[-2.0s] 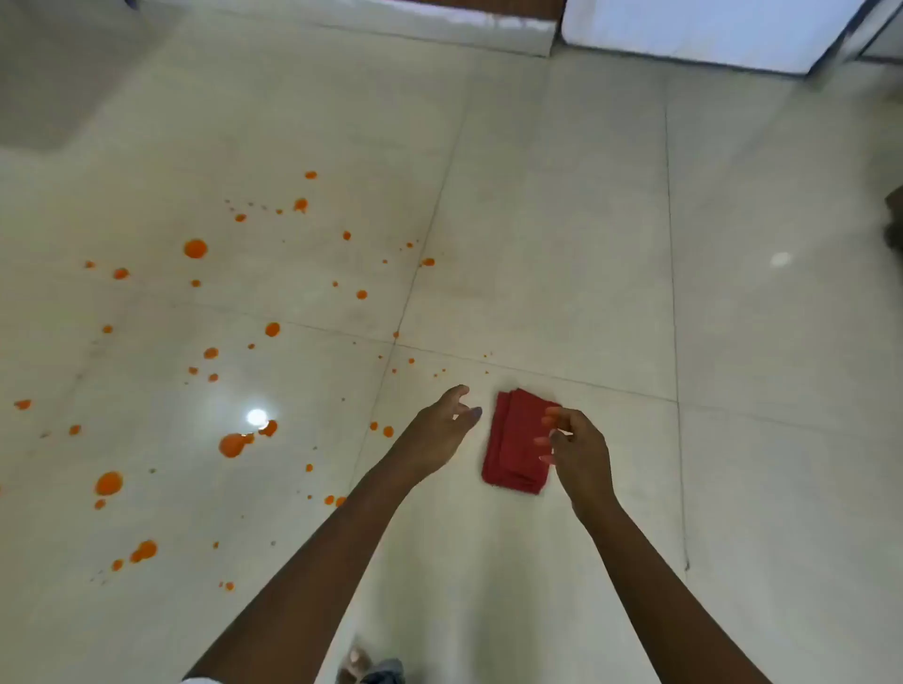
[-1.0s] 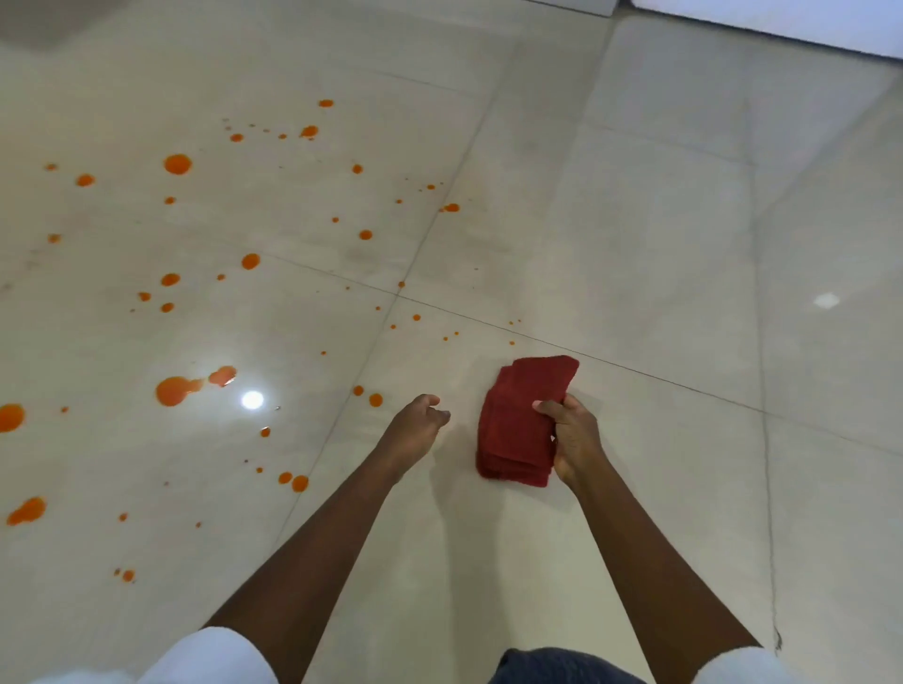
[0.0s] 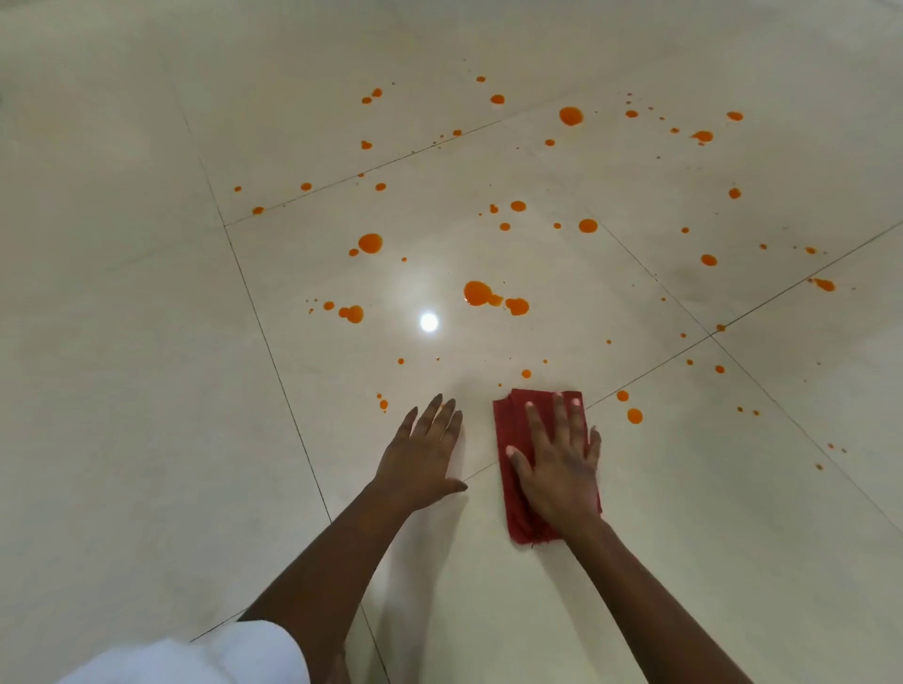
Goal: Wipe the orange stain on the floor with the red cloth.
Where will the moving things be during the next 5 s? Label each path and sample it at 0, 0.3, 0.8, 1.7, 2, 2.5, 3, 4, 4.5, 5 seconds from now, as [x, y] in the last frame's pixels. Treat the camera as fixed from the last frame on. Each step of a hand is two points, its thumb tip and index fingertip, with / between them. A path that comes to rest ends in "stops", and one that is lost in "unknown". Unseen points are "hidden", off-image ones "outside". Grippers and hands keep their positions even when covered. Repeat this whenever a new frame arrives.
red folded cloth: [546, 465] [534, 433] [537, 437] [525, 424] [512, 373] [419, 382] [477, 359] [589, 420] [644, 451] [681, 426]
left hand: [469, 474]/[457, 402] [465, 468]/[452, 389] [476, 471]/[462, 391] [480, 469]/[463, 389] [435, 468]/[389, 399] [408, 463]/[343, 398] [411, 450]/[359, 378] [529, 462]/[505, 375] [571, 459]/[545, 381] [605, 419]/[601, 349]
right hand: [513, 438]/[536, 394] [483, 423]/[491, 381] [500, 424]/[508, 390] [491, 409]/[499, 377] [474, 370]/[482, 336] [387, 384]/[378, 355] [446, 354]/[445, 324] [553, 403]/[559, 369] [615, 429]/[630, 393] [653, 400]/[668, 376]

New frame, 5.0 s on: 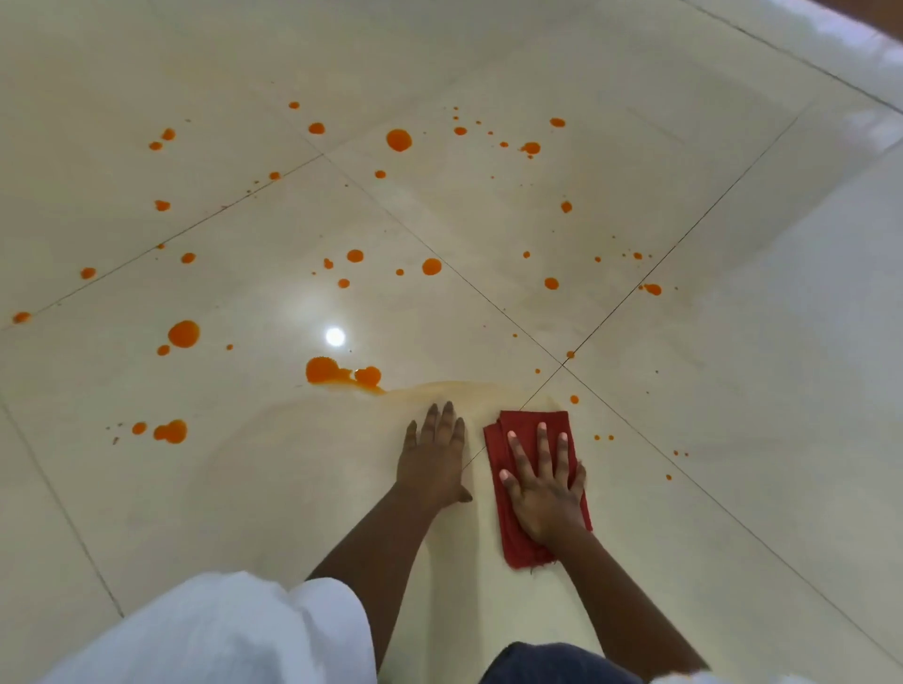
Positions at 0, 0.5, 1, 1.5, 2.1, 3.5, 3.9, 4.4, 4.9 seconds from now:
red folded cloth: [538, 488] [554, 453] [583, 375] [657, 439] [600, 450] [463, 406] [417, 391] [374, 416] [322, 400]
left hand: [470, 491]/[456, 412] [514, 464]/[501, 380] [514, 465]/[499, 379] [533, 472]/[532, 384] [546, 472]/[546, 389] [377, 462]/[316, 417] [357, 482]/[290, 412] [350, 480]/[290, 413] [346, 478]/[278, 411]
right hand: [505, 473]/[522, 430] [519, 432]/[528, 401] [562, 358]/[572, 329] [639, 417]/[661, 394] [574, 427]/[588, 395] [435, 395]/[444, 358] [388, 384]/[391, 347] [343, 412]/[344, 375] [287, 404]/[278, 369]

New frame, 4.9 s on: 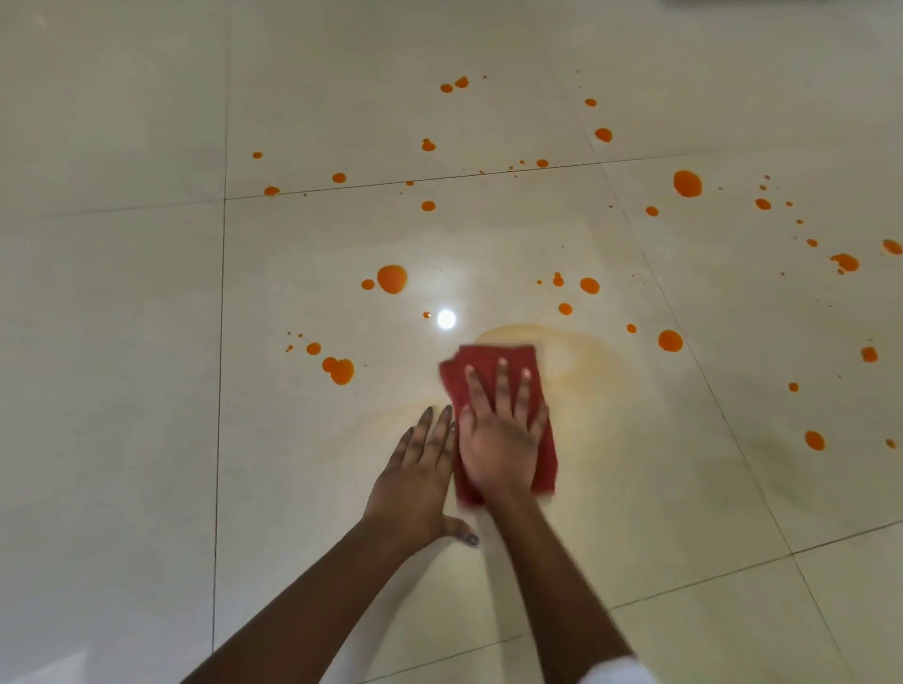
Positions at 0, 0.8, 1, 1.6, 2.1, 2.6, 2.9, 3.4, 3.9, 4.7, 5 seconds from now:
red folded cloth: [499, 423] [537, 463] [519, 408] [411, 430] [325, 378] [383, 334] [402, 386] [411, 393] [401, 389] [449, 309] [402, 271]
left hand: [486, 526]/[453, 410] [482, 522]/[454, 410] [410, 501]/[371, 397] [340, 474]/[276, 383] [327, 469]/[258, 383] [328, 475]/[261, 386] [328, 472]/[258, 384] [333, 441]/[292, 359] [332, 400]/[297, 319] [339, 406]/[301, 319] [331, 369]/[287, 288]
right hand: [465, 407]/[471, 365] [506, 440]/[521, 398] [489, 389]/[496, 355] [370, 424]/[380, 388] [281, 379]/[274, 347] [350, 325]/[352, 291] [368, 374]/[373, 334] [377, 380]/[385, 338] [361, 373]/[382, 336] [419, 289]/[434, 262] [369, 259]/[374, 230]

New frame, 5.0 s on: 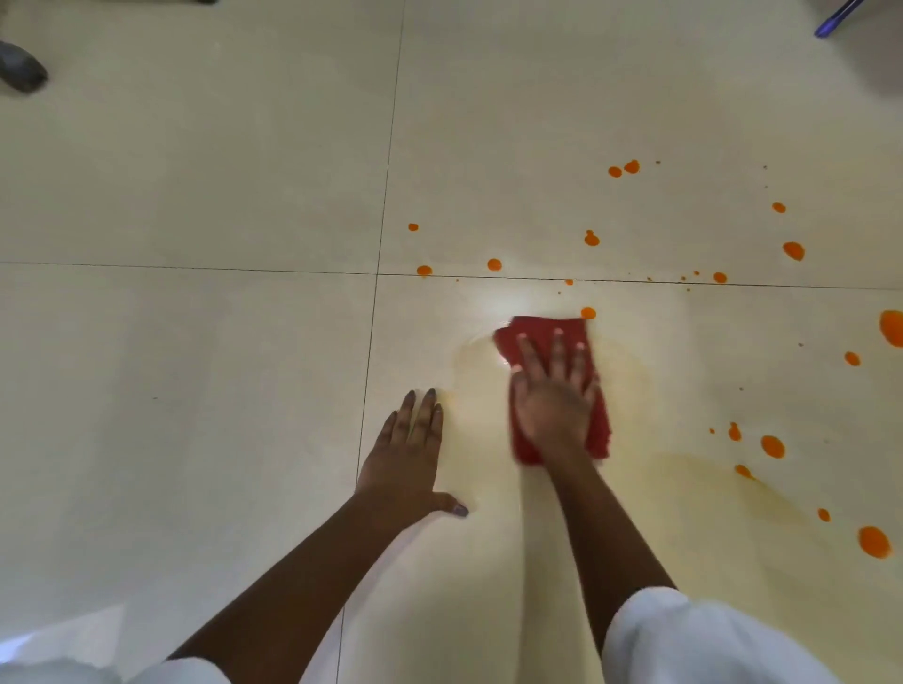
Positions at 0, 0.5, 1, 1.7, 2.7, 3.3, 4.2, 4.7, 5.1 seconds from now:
red folded cloth: [555, 389] [539, 388] [455, 484] [582, 420] [612, 420] [611, 370] [560, 450] [536, 492] [573, 510]
left hand: [471, 498]/[435, 393] [469, 494]/[437, 393] [422, 520]/[370, 413] [426, 529]/[447, 407] [539, 486]/[499, 378] [534, 492]/[494, 367] [498, 534]/[461, 396] [478, 506]/[460, 415] [504, 478]/[517, 466]
right hand: [521, 369]/[529, 334] [510, 360]/[527, 326] [408, 477]/[403, 432] [544, 395]/[556, 357] [583, 402]/[584, 361] [579, 347]/[588, 313] [526, 431]/[526, 388] [499, 479]/[487, 432] [522, 508]/[551, 486]

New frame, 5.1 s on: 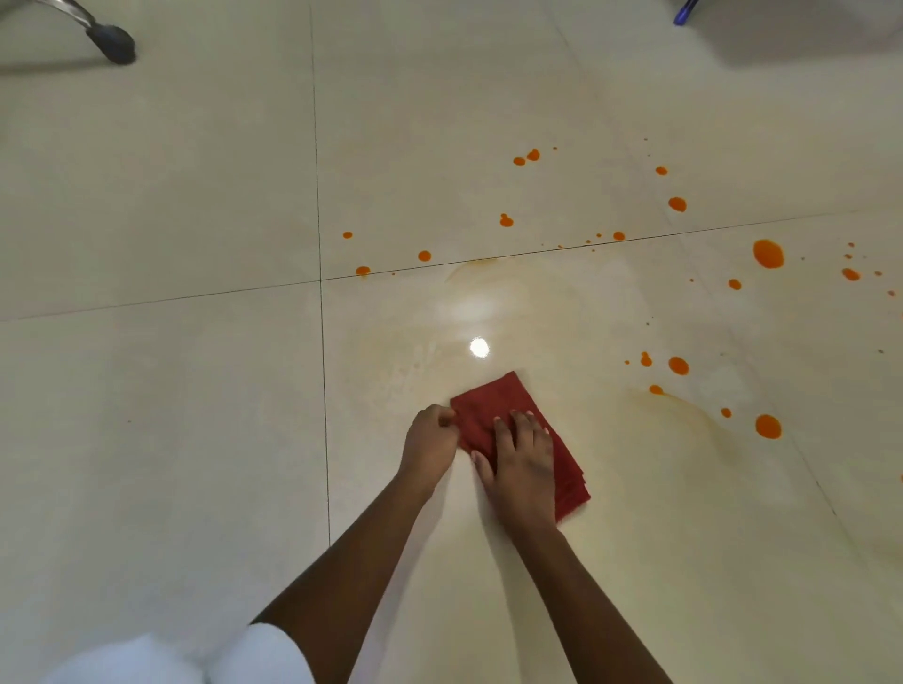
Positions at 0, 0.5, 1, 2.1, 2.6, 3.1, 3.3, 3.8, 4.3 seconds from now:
red folded cloth: [518, 447] [516, 453] [520, 427] [533, 360] [454, 283] [412, 278] [396, 233] [477, 263] [555, 290]
left hand: [454, 430]/[464, 419] [433, 449]/[424, 396] [427, 455]/[420, 399] [444, 429]/[425, 342] [378, 357]/[335, 280] [380, 356]/[336, 278] [378, 354]/[333, 277] [377, 355]/[333, 280] [468, 340]/[446, 260]
right hand: [475, 455]/[499, 433] [481, 465]/[499, 446] [535, 404]/[526, 396] [493, 342]/[511, 324] [420, 271]/[426, 248] [380, 263]/[387, 239] [365, 222]/[363, 202] [448, 246]/[457, 221] [530, 267]/[546, 244]

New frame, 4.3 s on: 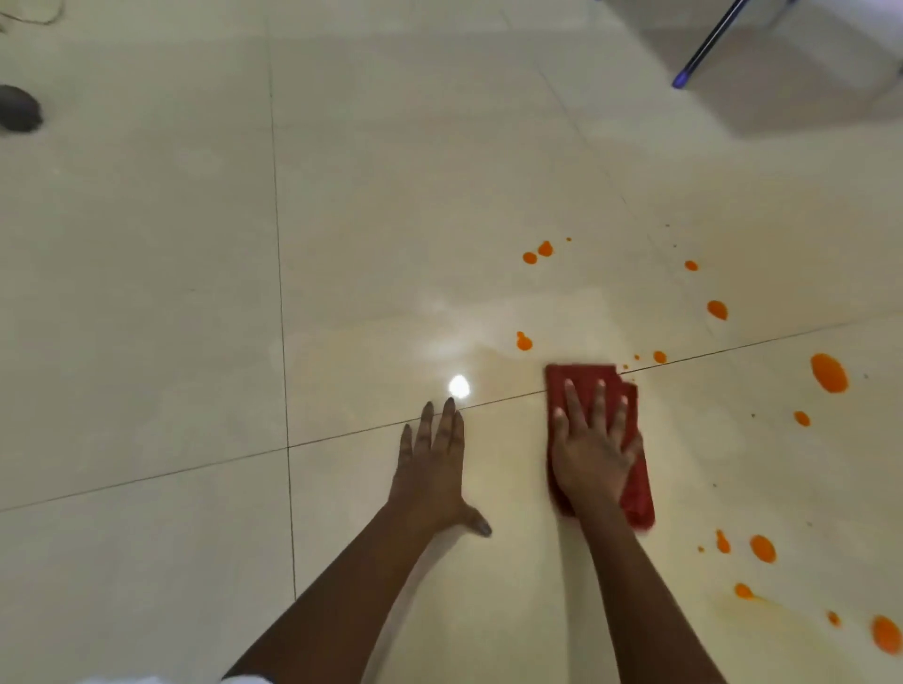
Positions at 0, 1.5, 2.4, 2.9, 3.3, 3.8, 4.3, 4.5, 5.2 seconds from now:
red folded cloth: [598, 444] [579, 453] [722, 642] [704, 553] [766, 677] [826, 674] [881, 657] outside outside
left hand: [494, 526]/[456, 405] [488, 517]/[450, 401] [610, 644]/[625, 504] [606, 640]/[623, 503] [618, 642]/[626, 505] [724, 649]/[727, 524] [716, 652]/[718, 515] [712, 648]/[717, 513] [794, 647]/[794, 507]
right hand: [563, 411]/[579, 377] [531, 429]/[543, 390] [692, 593]/[708, 550] [667, 510]/[686, 469] [734, 630]/[729, 585] [797, 621]/[799, 570] [836, 606]/[837, 557] outside [870, 655]/[868, 601]

